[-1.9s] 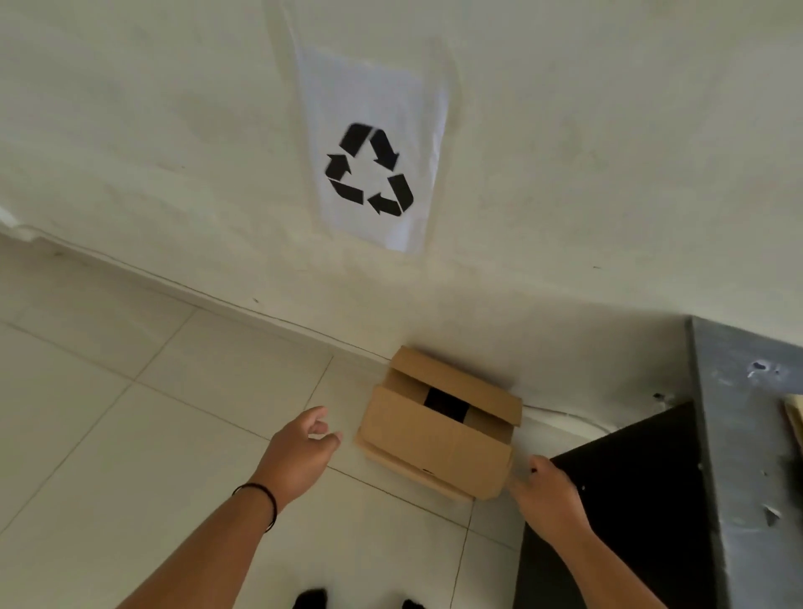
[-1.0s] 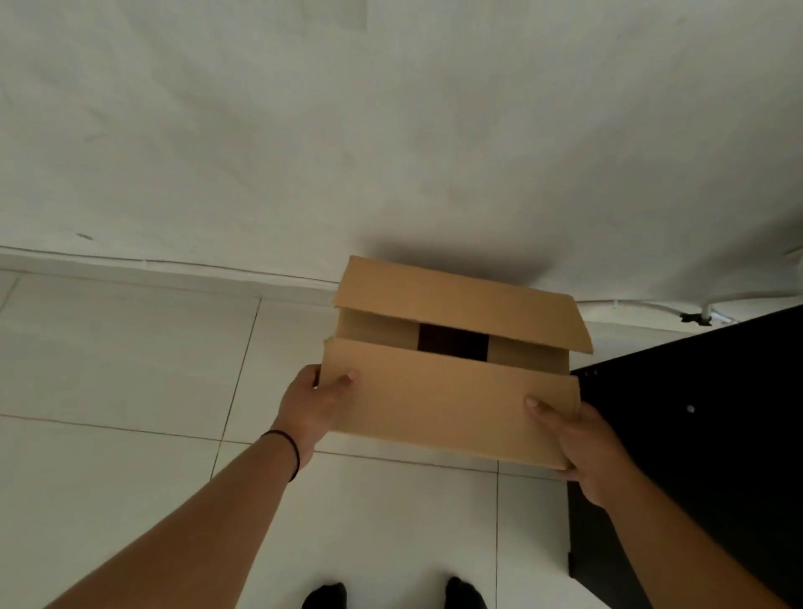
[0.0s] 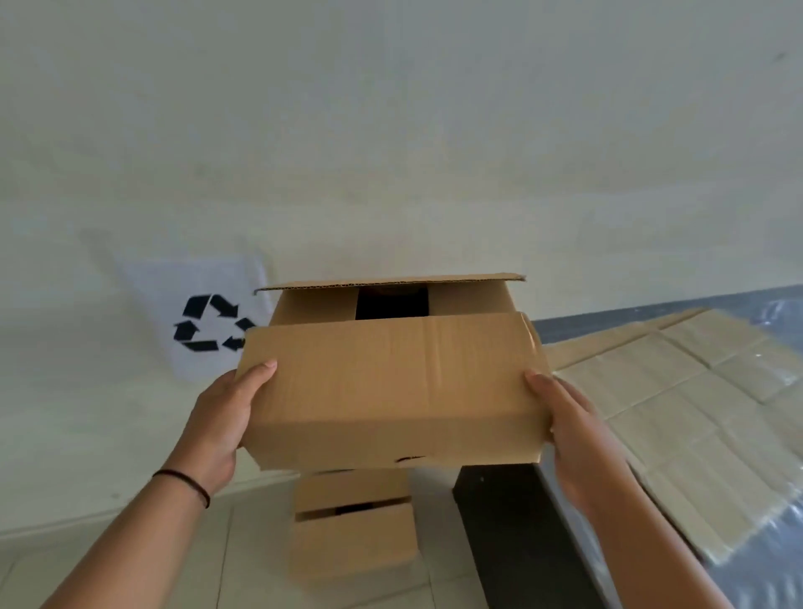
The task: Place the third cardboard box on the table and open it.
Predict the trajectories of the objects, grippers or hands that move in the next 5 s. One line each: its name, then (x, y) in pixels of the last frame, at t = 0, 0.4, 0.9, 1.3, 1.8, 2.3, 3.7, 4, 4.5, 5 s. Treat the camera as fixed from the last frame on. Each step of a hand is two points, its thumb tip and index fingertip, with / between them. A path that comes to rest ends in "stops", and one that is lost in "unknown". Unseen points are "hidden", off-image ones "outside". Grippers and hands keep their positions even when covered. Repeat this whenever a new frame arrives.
brown cardboard box with green print inside: (395, 374) (706, 382) outside outside outside outside outside outside outside outside
left hand: (274, 359)/(283, 363) (542, 354)/(533, 354) (771, 374)/(759, 377) (757, 366)/(709, 367) outside outside outside outside outside outside
right hand: (526, 374)/(520, 372) outside outside outside outside outside outside outside outside outside

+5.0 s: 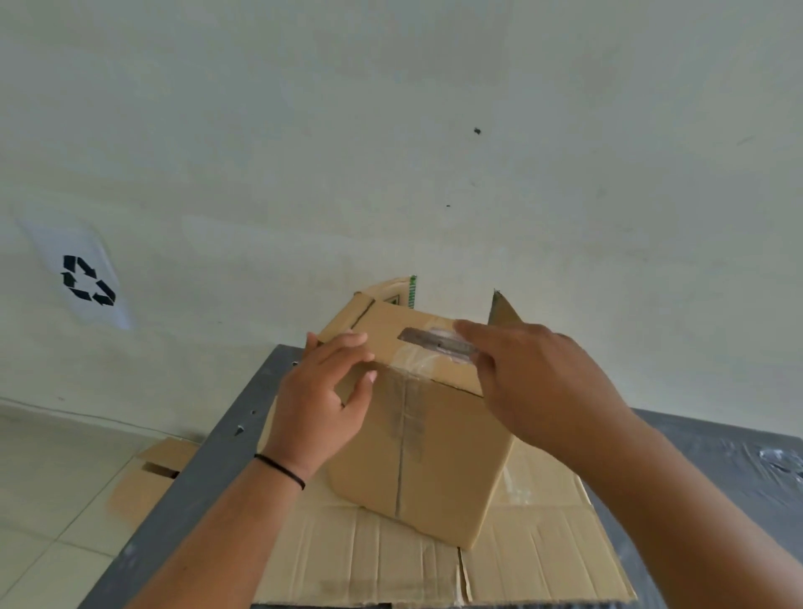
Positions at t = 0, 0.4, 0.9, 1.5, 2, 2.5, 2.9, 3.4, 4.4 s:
brown cardboard box with green print inside: (417, 421) (410, 420) (411, 421) (412, 423) (419, 427) (426, 423) (433, 420) (443, 406) (352, 435)
clear utility knife with yellow end: (439, 343) (409, 353) (393, 350) (402, 370) (430, 372) (475, 366) (516, 358) (696, 453) (363, 328)
left hand: (372, 371)/(371, 361) (370, 365)/(367, 360) (376, 367)/(369, 366) (375, 372)/(367, 374) (385, 370)/(375, 383) (396, 379)/(381, 367) (403, 370)/(384, 366) (314, 358)/(306, 377) (304, 316)/(275, 313)
right hand: (478, 342)/(448, 325) (436, 336)/(430, 343) (425, 313)/(439, 335) (441, 324)/(446, 350) (458, 341)/(468, 352) (498, 338)/(479, 351) (503, 370)/(531, 379) (607, 419)/(657, 455) (343, 371)/(374, 360)

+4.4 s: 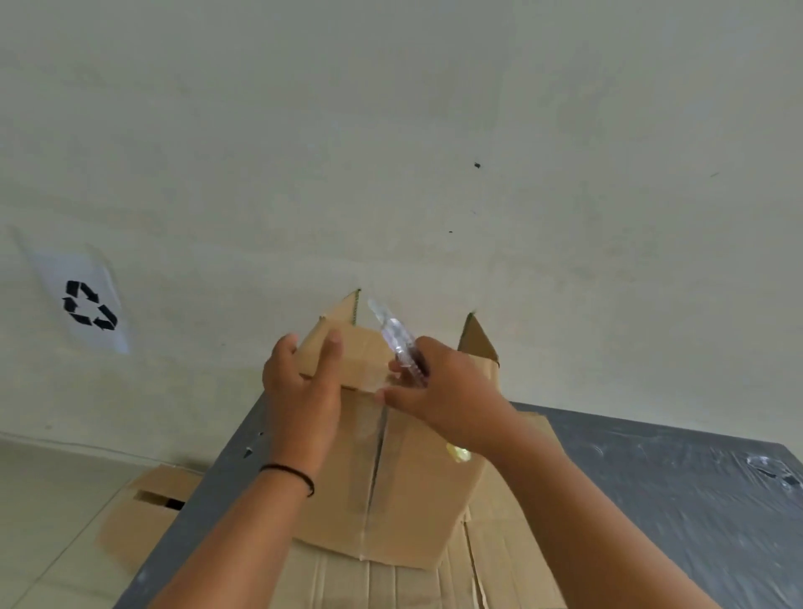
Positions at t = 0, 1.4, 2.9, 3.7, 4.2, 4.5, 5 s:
brown cardboard box with green print inside: (383, 446) (373, 443) (373, 441) (387, 429) (400, 425) stops
clear utility knife with yellow end: (401, 345) (354, 374) (433, 414) (465, 372) (472, 386) (435, 434) (426, 424)
left hand: (334, 336)/(303, 333) (310, 366)/(312, 350) (306, 363)/(312, 348) (374, 396)/(359, 386) (391, 387)/(390, 391) (408, 393)/(402, 397) (404, 391)/(401, 400)
right hand: (376, 386)/(402, 375) (384, 351)/(377, 363) (428, 407)/(448, 398) (469, 385)/(468, 396) (473, 404)/(465, 409) (441, 461)/(430, 449) (435, 458)/(428, 421)

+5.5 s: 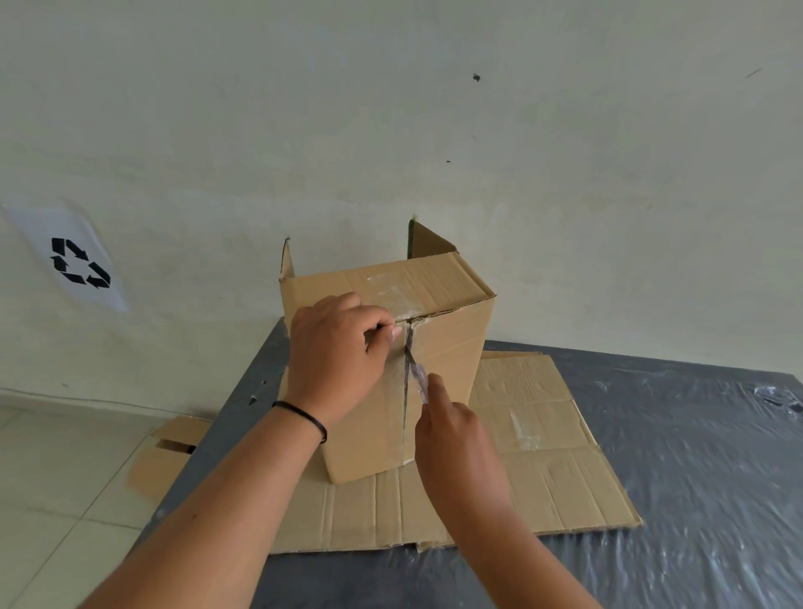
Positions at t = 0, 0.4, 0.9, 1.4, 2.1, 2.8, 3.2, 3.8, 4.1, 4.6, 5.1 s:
brown cardboard box with green print inside: (395, 362) (391, 355) (391, 341) (386, 330) (412, 335) (380, 327) (346, 361) (382, 356) (373, 366) (372, 386) (304, 357)
clear utility knife with yellow end: (419, 375) (414, 421) (412, 442) (411, 462) (536, 572) hidden hidden hidden hidden hidden hidden
left hand: (391, 327)/(389, 337) (389, 316)/(386, 328) (391, 299)/(386, 311) (384, 282)/(375, 294) (406, 319)/(400, 328) (335, 336)/(298, 370) (345, 368)/(260, 281) (249, 329)/(263, 292) (223, 358)/(238, 347) (216, 403)/(223, 388) (388, 346)/(358, 323)
right hand: (434, 411)/(433, 366) (428, 453)/(422, 420) (426, 472)/(421, 439) (424, 491)/(415, 465) outside/(549, 598) (492, 319)/(483, 303) (381, 283)/(348, 244) (401, 430)/(407, 397) (501, 406)/(535, 382) (489, 367)/(514, 338) (454, 357)/(444, 363)

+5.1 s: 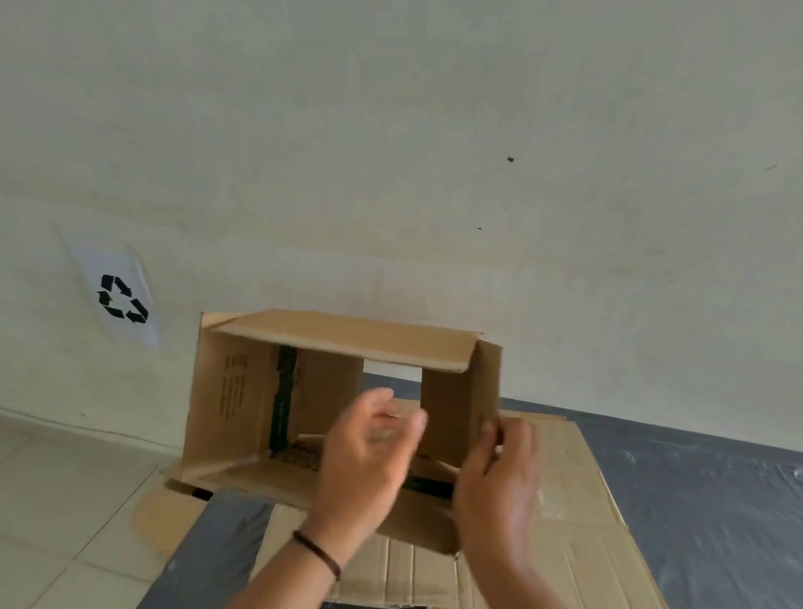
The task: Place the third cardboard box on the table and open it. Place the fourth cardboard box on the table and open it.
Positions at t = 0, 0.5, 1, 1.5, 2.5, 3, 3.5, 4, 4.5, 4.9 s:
brown cardboard box with green print inside: (345, 414) (357, 465) (399, 424) (378, 431) (344, 454) (368, 463) (438, 536) (449, 477) stops
left hand: (436, 415)/(401, 386) (392, 411)/(398, 354) (329, 434)/(338, 387) (394, 470)/(360, 377) (324, 475)/(333, 439) (344, 484)/(351, 451) (277, 584)/(257, 584) outside/(259, 594) outside outside
right hand: (491, 425)/(481, 430) (477, 382)/(500, 371) (581, 364)/(510, 374) (448, 412)/(441, 414) (412, 475)/(401, 471) (507, 446)/(505, 438) (616, 590)/(607, 585) (441, 585)/(441, 572) outside/(102, 587) (32, 518)/(52, 501)

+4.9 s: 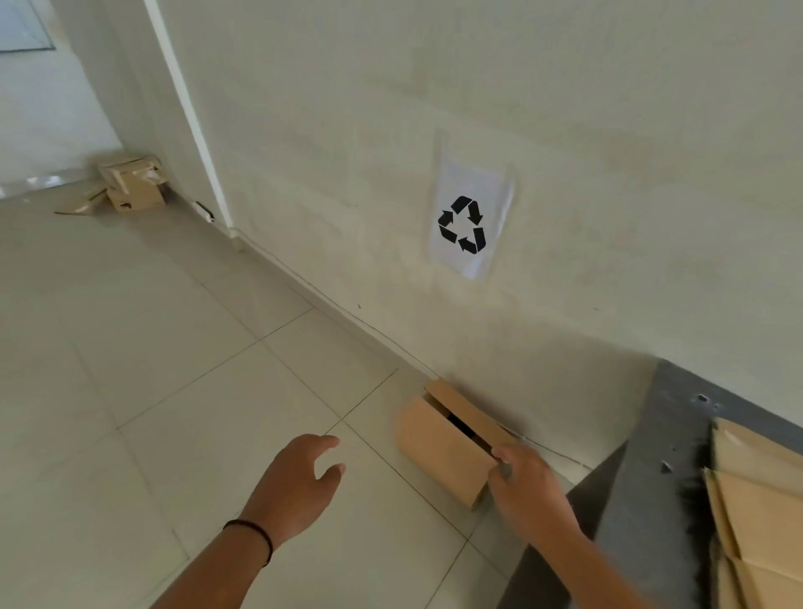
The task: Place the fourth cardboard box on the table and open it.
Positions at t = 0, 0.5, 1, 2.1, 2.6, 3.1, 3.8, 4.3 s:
plain brown cardboard box: (454, 439) (454, 439) (454, 439) (456, 403) (480, 298) (590, 248) outside outside
left hand: (341, 462)/(339, 435) (391, 347)/(391, 337) (405, 383)/(404, 372) (419, 385)/(416, 378) (441, 269)/(437, 275) (500, 207)/(508, 212) outside outside
right hand: (489, 463)/(488, 444) (485, 383)/(487, 384) (483, 449)/(490, 456) (481, 434)/(498, 446) (521, 330)/(551, 352) (736, 306)/(740, 317) unknown

